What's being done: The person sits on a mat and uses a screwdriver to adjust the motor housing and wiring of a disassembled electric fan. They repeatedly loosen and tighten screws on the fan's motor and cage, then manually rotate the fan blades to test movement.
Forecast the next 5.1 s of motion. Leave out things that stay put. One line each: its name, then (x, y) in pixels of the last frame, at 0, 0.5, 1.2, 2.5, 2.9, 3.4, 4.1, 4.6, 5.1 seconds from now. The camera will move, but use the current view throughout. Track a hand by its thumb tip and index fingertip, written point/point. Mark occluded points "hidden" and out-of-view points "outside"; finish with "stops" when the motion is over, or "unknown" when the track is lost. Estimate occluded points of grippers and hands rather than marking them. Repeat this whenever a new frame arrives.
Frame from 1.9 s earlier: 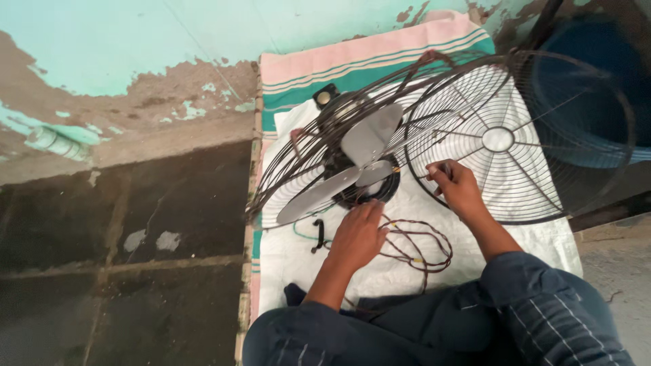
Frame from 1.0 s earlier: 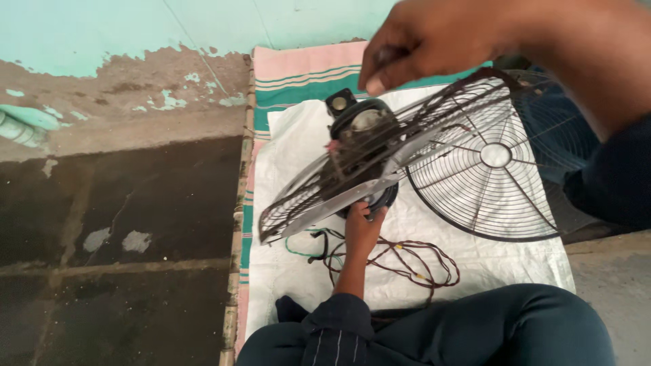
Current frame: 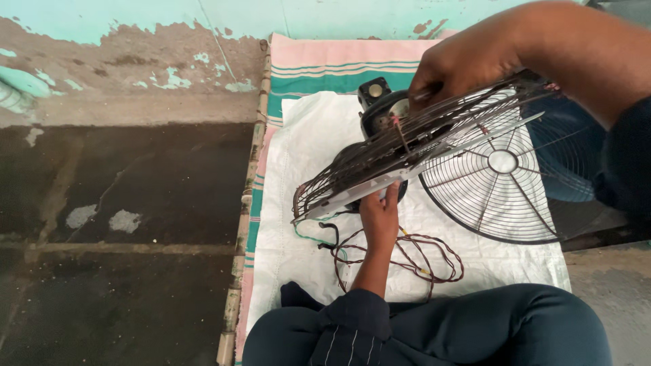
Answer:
black table fan with grey blades and rear cage: (402, 150) (406, 151) (405, 149) (387, 126) (379, 140) (358, 147) (487, 107) (481, 112) (473, 115)
dark-handled screwdriver: hidden hidden hidden hidden hidden (512, 157) (474, 128) (467, 126) (465, 124)
left hand: (395, 182)/(392, 178) (401, 182)/(393, 176) (410, 178)/(366, 171) (371, 151)/(356, 149) (361, 155)/(354, 151) (348, 165)/(324, 147) (433, 87)/(435, 74) (463, 61)/(458, 44) (457, 61)/(448, 46)
right hand: (424, 121)/(425, 116) (409, 130)/(426, 127) (423, 124)/(434, 112) (419, 57)/(416, 64) (391, 74)/(382, 71) (537, 124)/(514, 141) (469, 132)/(469, 125) (463, 132)/(464, 121) (462, 135)/(467, 122)

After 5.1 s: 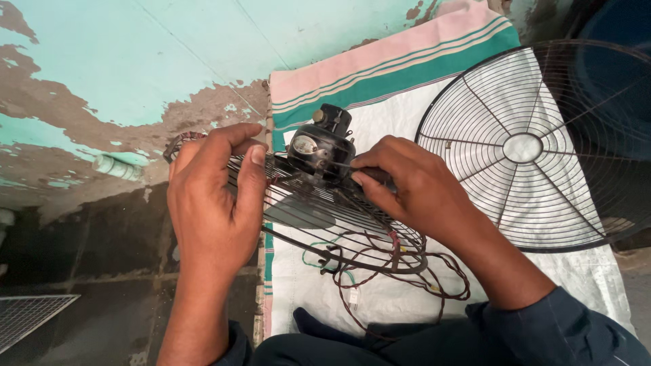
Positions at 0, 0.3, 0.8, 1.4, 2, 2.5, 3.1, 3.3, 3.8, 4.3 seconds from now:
dark-handled screwdriver: (358, 170) (354, 168) (350, 170) (340, 170) (395, 163) (394, 185) (394, 180) (394, 181) (391, 184) (402, 178)
right hand: (358, 183)/(359, 167) (359, 186)/(354, 165) (358, 188)/(354, 169) (348, 190)/(352, 177) (389, 169)/(386, 161) (397, 186)/(395, 180) (396, 182)/(392, 180) (396, 183)/(392, 180) (392, 189)/(388, 182) (402, 180)/(399, 176)

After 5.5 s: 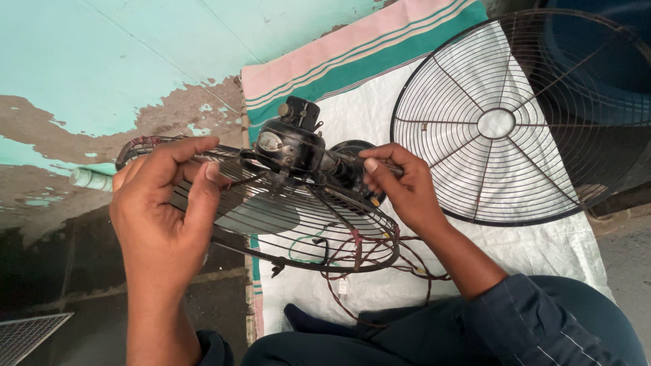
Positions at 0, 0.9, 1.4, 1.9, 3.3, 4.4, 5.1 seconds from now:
black table fan with grey blades and rear cage: (283, 181) (279, 180) (285, 170) (288, 170) (289, 171) (273, 176) (234, 220)
dark-handled screwdriver: (366, 161) (345, 128) (345, 125) (337, 127) (345, 119) (352, 130) (356, 134)
left hand: (216, 163)/(210, 146) (216, 164)/(212, 144) (222, 159)/(218, 141) (224, 157)/(219, 142) (223, 162)/(218, 143) (228, 167)/(222, 144) (223, 178)/(214, 160)
right hand: (369, 165)/(361, 159) (352, 139)/(353, 125) (349, 138)/(349, 125) (344, 145)/(340, 130) (351, 139)/(351, 129) (356, 141)/(359, 128) (359, 143)/(361, 132)

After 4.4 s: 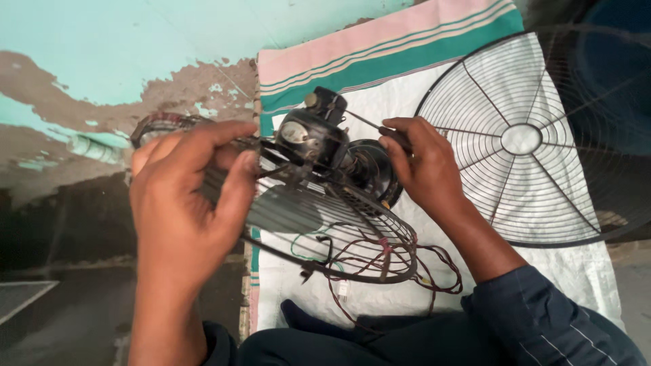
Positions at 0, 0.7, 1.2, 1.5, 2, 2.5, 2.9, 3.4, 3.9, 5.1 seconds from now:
black table fan with grey blades and rear cage: (300, 173) (253, 218) (250, 224) (256, 218) (262, 200) (281, 194) (284, 195) (297, 187) (296, 185) (279, 203)
dark-handled screwdriver: (379, 128) (382, 133) (379, 131) (382, 132) (405, 167) (376, 184) (391, 177) (381, 179) (392, 170) (400, 171)
left hand: (251, 159)/(248, 132) (247, 171)/(238, 150) (250, 178)/(235, 155) (253, 176)/(240, 153) (247, 175)/(237, 151) (235, 166)/(229, 152) (258, 184)/(248, 165) (254, 182)/(248, 164) (250, 184)/(248, 165) (255, 177)/(252, 165)
right hand: (382, 140)/(387, 127) (384, 142)/(387, 130) (383, 143)/(385, 131) (384, 142)/(386, 131) (397, 173)/(396, 165) (377, 197)/(373, 184) (394, 185)/(393, 175) (391, 184)/(390, 175) (393, 177)/(389, 166) (397, 182)/(394, 167)

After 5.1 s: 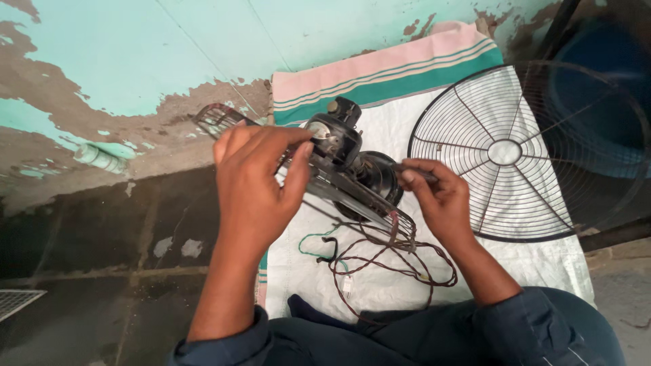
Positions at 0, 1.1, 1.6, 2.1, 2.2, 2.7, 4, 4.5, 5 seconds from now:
black table fan with grey blades and rear cage: (325, 171) (295, 188) (299, 199) (292, 204) (293, 206) (305, 198) (319, 179) (331, 171) (326, 172)
dark-handled screwdriver: (407, 168) (468, 239) (465, 256) (469, 235) (475, 225) (475, 201) (291, 212) (303, 212) (344, 192)
left hand: (308, 148)/(306, 139) (301, 187)/(248, 143) (302, 189)/(262, 144) (266, 166)/(230, 127) (255, 159)/(231, 127) (273, 139)/(253, 137) (224, 222)/(220, 203) (234, 227)/(222, 206) (246, 226)/(219, 208)
right hand: (405, 176)/(402, 165) (480, 268)/(478, 246) (457, 277)/(460, 258) (466, 251)/(472, 230) (474, 240)/(478, 221) (480, 217)/(482, 201) (279, 218)/(273, 182) (296, 218)/(295, 191) (325, 196)/(329, 172)

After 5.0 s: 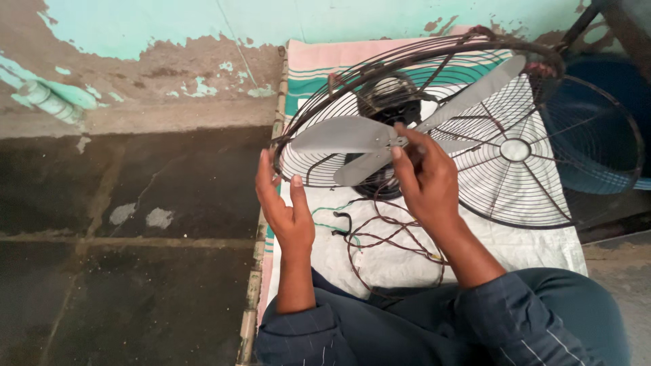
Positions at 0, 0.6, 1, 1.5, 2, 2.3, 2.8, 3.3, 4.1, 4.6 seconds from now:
black table fan with grey blades and rear cage: (399, 130) (409, 130) (414, 129) (411, 127) (401, 127) (400, 131) (395, 129) (395, 122) (402, 130) (403, 124)
dark-handled screwdriver: (411, 153) (375, 157) (398, 163) (413, 150) (396, 165) (395, 161) (419, 123) (395, 132) (412, 152) (456, 131)
left hand: (296, 178)/(271, 155) (318, 181)/(309, 156) (319, 181)/(313, 155) (326, 182)/(316, 156) (322, 165)/(301, 142) (340, 142)/(317, 128) (349, 147)/(329, 129) (345, 155)/(308, 138) (339, 153)/(291, 128) (336, 155)/(296, 129)
right hand: (391, 154)/(396, 132) (365, 165)/(364, 136) (384, 167)/(384, 144) (392, 156)/(399, 118) (384, 170)/(384, 143) (377, 157)/(398, 163) (394, 122)/(412, 122) (392, 130)/(381, 101) (405, 158)/(403, 114) (439, 133)/(444, 106)

